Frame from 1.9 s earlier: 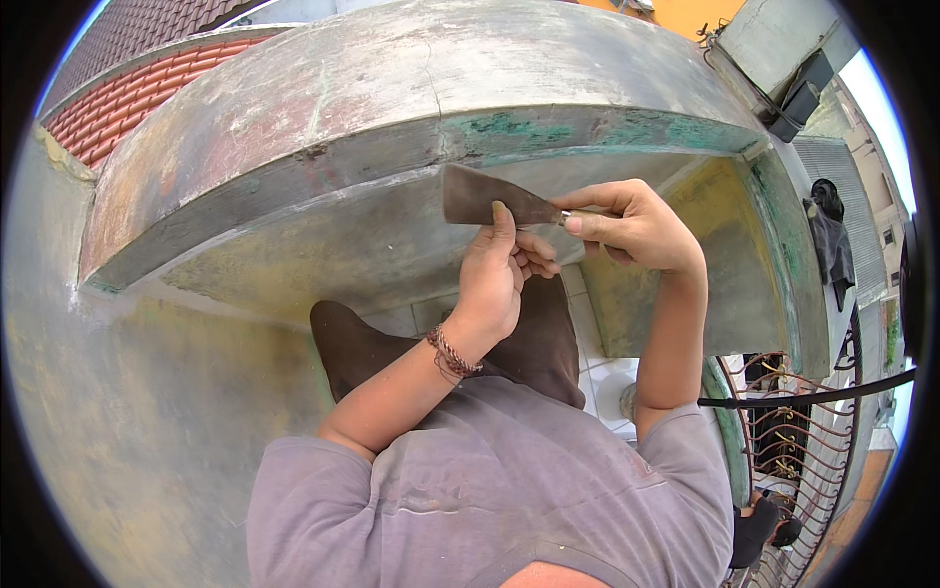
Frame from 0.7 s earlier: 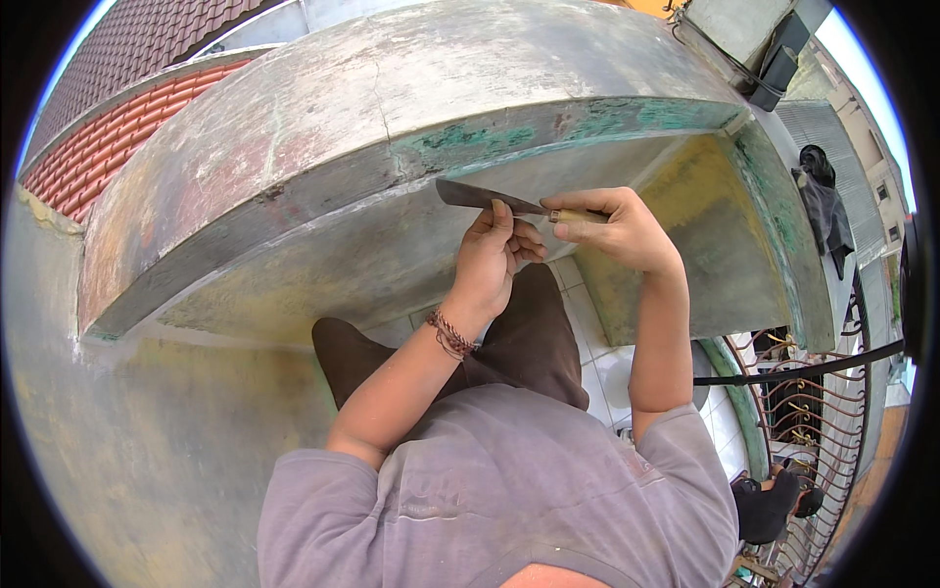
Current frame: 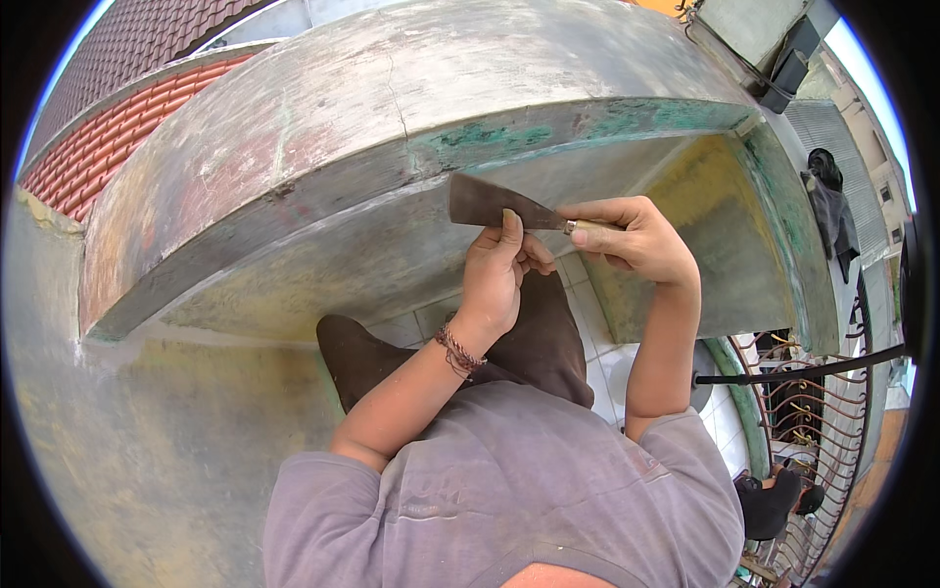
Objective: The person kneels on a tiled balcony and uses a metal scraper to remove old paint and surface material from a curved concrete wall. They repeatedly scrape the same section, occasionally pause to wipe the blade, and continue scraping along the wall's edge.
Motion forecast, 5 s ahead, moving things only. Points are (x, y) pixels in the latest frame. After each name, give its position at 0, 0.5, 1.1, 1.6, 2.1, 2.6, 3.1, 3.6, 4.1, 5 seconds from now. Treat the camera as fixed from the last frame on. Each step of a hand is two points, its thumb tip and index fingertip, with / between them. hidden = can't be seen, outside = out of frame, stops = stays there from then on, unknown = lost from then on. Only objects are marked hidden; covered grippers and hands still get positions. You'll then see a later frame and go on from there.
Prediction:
metal scraper with wooden handle: (529, 213) (517, 218) (472, 288) (469, 241) (469, 234) (469, 223) (469, 217) (467, 230) stops
left hand: (499, 210)/(531, 224) (495, 215)/(530, 233) (454, 274)/(471, 286) (469, 236)/(480, 236) (471, 231)/(483, 238) (470, 224)/(483, 231) (469, 218)/(485, 226) (470, 230)/(484, 236) (467, 228)/(480, 233) (465, 224)/(477, 228)
right hand: (567, 235)/(557, 220) (562, 237)/(551, 225) (489, 326)/(473, 313) (479, 278)/(457, 261) (477, 281)/(450, 269) (479, 280)/(452, 270) (476, 276)/(451, 265) (474, 287)/(453, 273) (473, 284)/(454, 272) (464, 280)/(450, 261)

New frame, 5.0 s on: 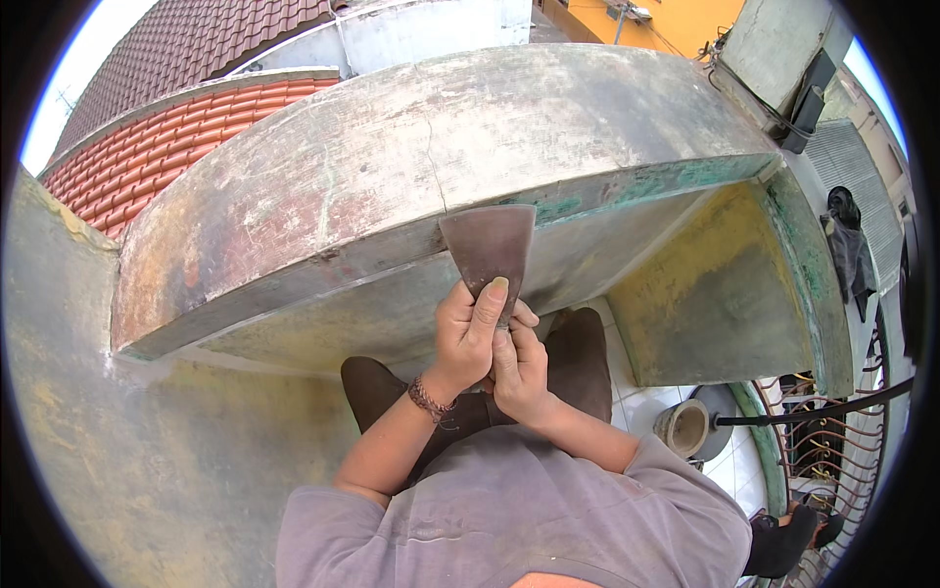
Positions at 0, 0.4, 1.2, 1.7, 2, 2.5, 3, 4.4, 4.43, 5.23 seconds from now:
metal scraper with wooden handle: (495, 287) (494, 292) (493, 296) (493, 292) (494, 289) (494, 303) (497, 304) (593, 306) (589, 303) (533, 262)
left hand: (497, 287)/(508, 288) (496, 293)/(506, 298) (495, 298)/(505, 301) (496, 294)/(504, 295) (497, 291)/(506, 293) (495, 302)/(506, 305) (500, 304)/(507, 309) (554, 322)/(582, 349) (559, 328)/(580, 355) (558, 345)/(515, 247)
right hand: (494, 336)/(482, 315) (497, 340)/(481, 328) (493, 342)/(479, 324) (495, 339)/(477, 321) (495, 335)/(477, 320) (494, 346)/(484, 327) (500, 346)/(484, 330) (685, 312)/(666, 281) (701, 307)/(666, 275) (737, 398)/(608, 321)

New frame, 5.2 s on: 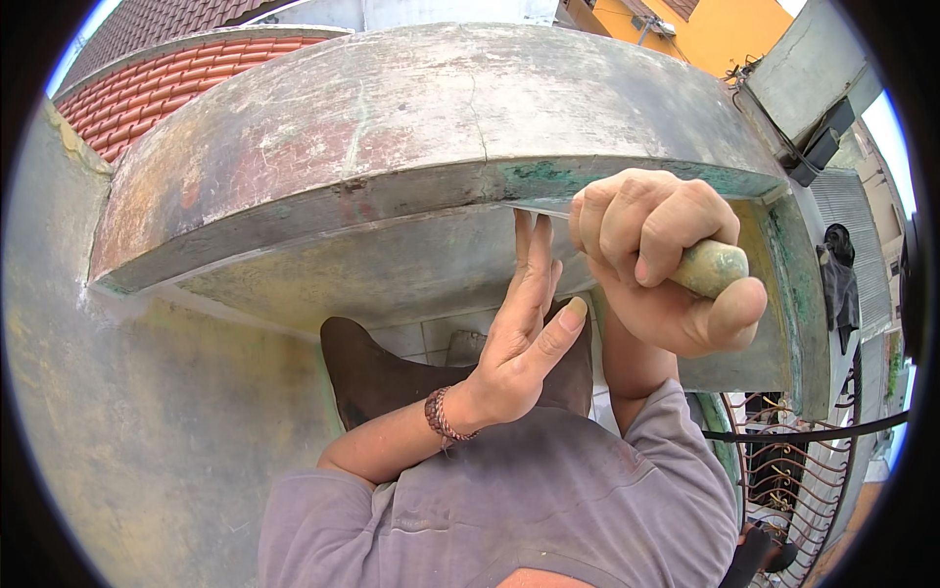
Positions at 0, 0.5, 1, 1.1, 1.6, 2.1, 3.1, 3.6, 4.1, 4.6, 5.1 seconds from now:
metal scraper with wooden handle: (576, 219) (561, 229) (582, 221) (581, 218) (593, 222) (587, 225) (569, 218) (575, 234) (616, 263) (625, 374) (619, 363)
left hand: (578, 312)/(542, 211) (567, 320)/(539, 230) (585, 319)/(562, 212) (587, 324)/(563, 219) unknown
right hand: (774, 354)/(654, 279) (746, 365)/(631, 296) (769, 365)/(662, 290) (768, 362)/(661, 285) (737, 350)/(640, 282) (750, 393)/(653, 310) (741, 384)/(642, 288) (714, 399)/(629, 310) (737, 350)/(687, 301) (660, 337)/(651, 348) (613, 398)/(597, 379)

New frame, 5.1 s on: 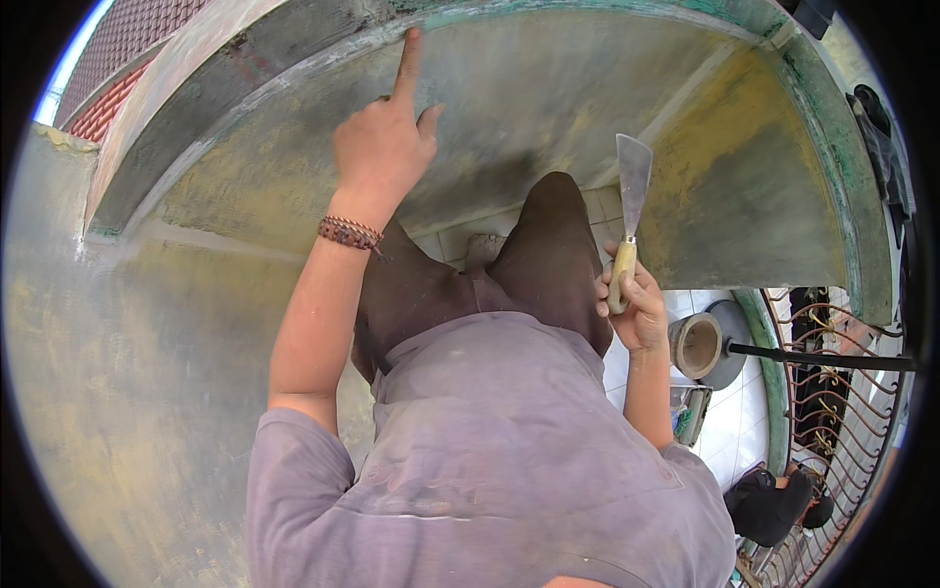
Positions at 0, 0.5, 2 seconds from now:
metal scraper with wooden handle: (630, 223) (545, 264) (513, 230)
left hand: (427, 114)/(403, 29) (430, 105)/(381, 32) (414, 163)/(404, 169)
right hand: (629, 268)/(608, 249) (551, 285)/(538, 293) (516, 252)/(506, 264)

